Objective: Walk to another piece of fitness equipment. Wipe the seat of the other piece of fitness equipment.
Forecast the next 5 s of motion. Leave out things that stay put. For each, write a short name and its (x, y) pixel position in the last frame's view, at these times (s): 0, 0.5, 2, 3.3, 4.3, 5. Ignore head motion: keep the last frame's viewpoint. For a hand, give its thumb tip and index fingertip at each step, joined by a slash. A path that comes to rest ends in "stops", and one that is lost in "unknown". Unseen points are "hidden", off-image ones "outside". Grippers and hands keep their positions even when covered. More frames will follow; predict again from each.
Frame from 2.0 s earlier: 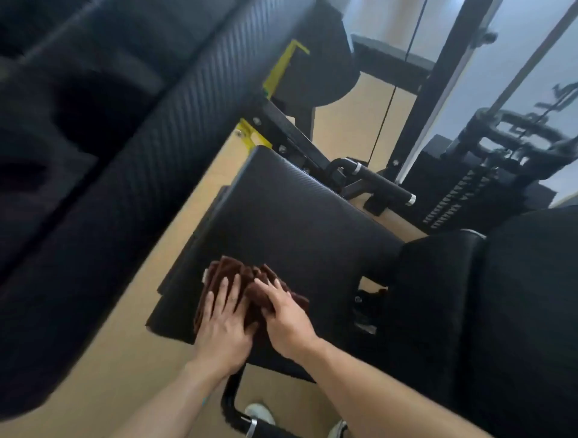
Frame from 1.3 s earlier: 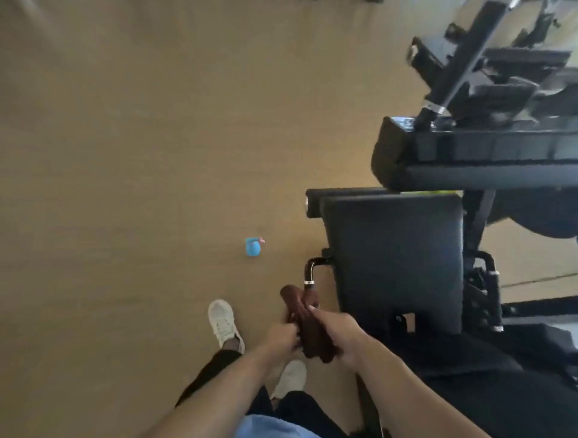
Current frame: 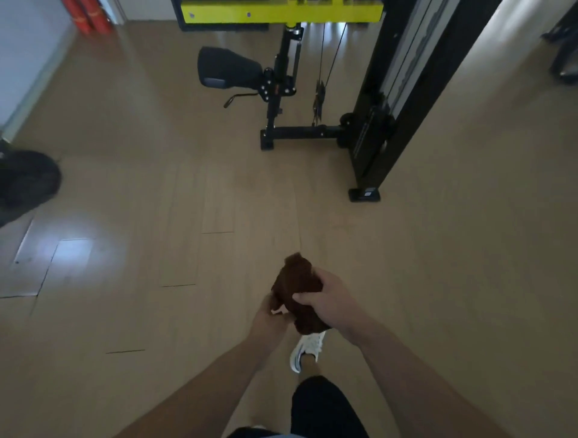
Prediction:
brown cleaning cloth: (296, 289) (252, 148) (135, 22) (213, 39) (214, 51) (253, 61)
left hand: (296, 319)/(286, 293) (257, 183)/(251, 185) (127, 18)/(131, 21) (205, 32)/(213, 34) (203, 45)/(209, 47) (238, 50)/(246, 54)
right hand: (294, 297)/(292, 282) (254, 118)/(243, 103) (139, 14)/(144, 22) (215, 39)/(227, 42) (205, 48)/(218, 51) (249, 59)/(261, 61)

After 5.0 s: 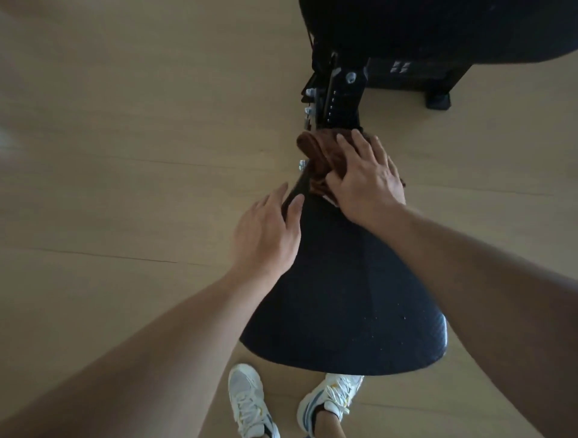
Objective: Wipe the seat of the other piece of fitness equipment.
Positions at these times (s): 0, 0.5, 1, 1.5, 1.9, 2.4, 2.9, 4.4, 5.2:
brown cleaning cloth: (332, 161) (343, 181) (384, 223) (351, 314) (283, 323) (214, 335) (275, 309) (345, 157) (296, 296)
left hand: (300, 196)/(285, 180) (300, 197)/(294, 181) (303, 197)/(294, 179) (304, 198)/(295, 180) (245, 329)/(258, 307) (191, 357)/(190, 297) (207, 263)/(180, 229) (372, 168)/(372, 140) (296, 353)/(293, 308)
right hand: (331, 171)/(343, 133) (332, 179)/(357, 143) (385, 243)/(393, 193) (328, 348)/(328, 298) (306, 293)/(280, 278) (253, 300)/(207, 298) (310, 289)/(327, 249) (380, 174)/(372, 167) (308, 350)/(305, 320)

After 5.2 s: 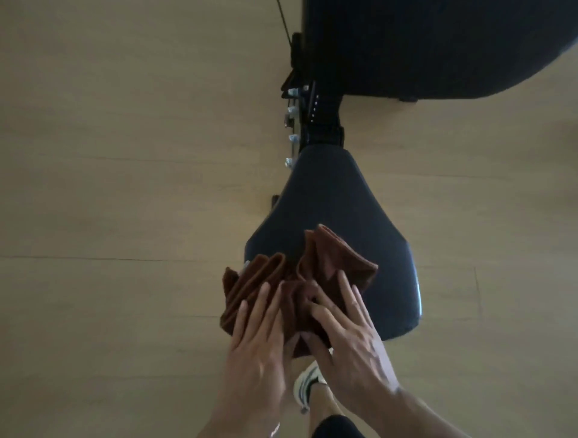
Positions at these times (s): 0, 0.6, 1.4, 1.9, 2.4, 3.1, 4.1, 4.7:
brown cleaning cloth: (294, 284) (308, 154) (378, 262) (282, 248) (267, 255) (370, 262) (312, 166) (244, 305)
left hand: (297, 333)/(291, 295) (296, 172)/(296, 164) (392, 299)/(404, 265) (270, 279)/(266, 241) (254, 286)/(254, 262) (394, 281)/(396, 248) (211, 312)/(229, 304) (243, 380)/(264, 380)
right hand: (307, 329)/(303, 305) (305, 175)/(297, 149) (416, 315)/(410, 298) (277, 287)/(281, 252) (278, 285)/(262, 264) (403, 287)/(417, 253) (317, 144)/(317, 144) (213, 322)/(219, 314)

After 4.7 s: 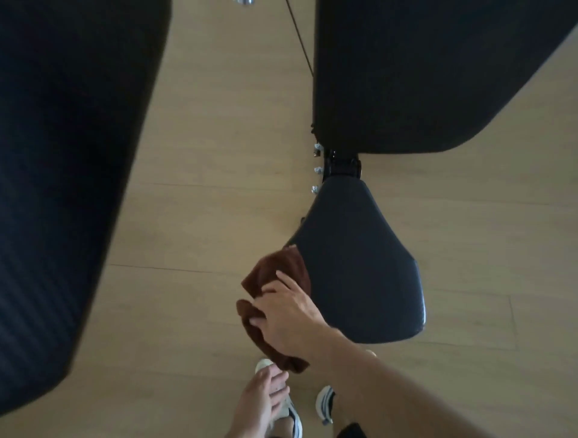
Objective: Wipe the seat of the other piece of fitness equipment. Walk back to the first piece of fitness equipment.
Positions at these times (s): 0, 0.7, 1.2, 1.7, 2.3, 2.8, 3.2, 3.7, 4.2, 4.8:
brown cleaning cloth: (274, 303) outside outside hidden hidden hidden hidden hidden hidden hidden
left hand: (271, 367)/(288, 370) outside outside unknown
right hand: (250, 313)/(254, 309) outside outside unknown

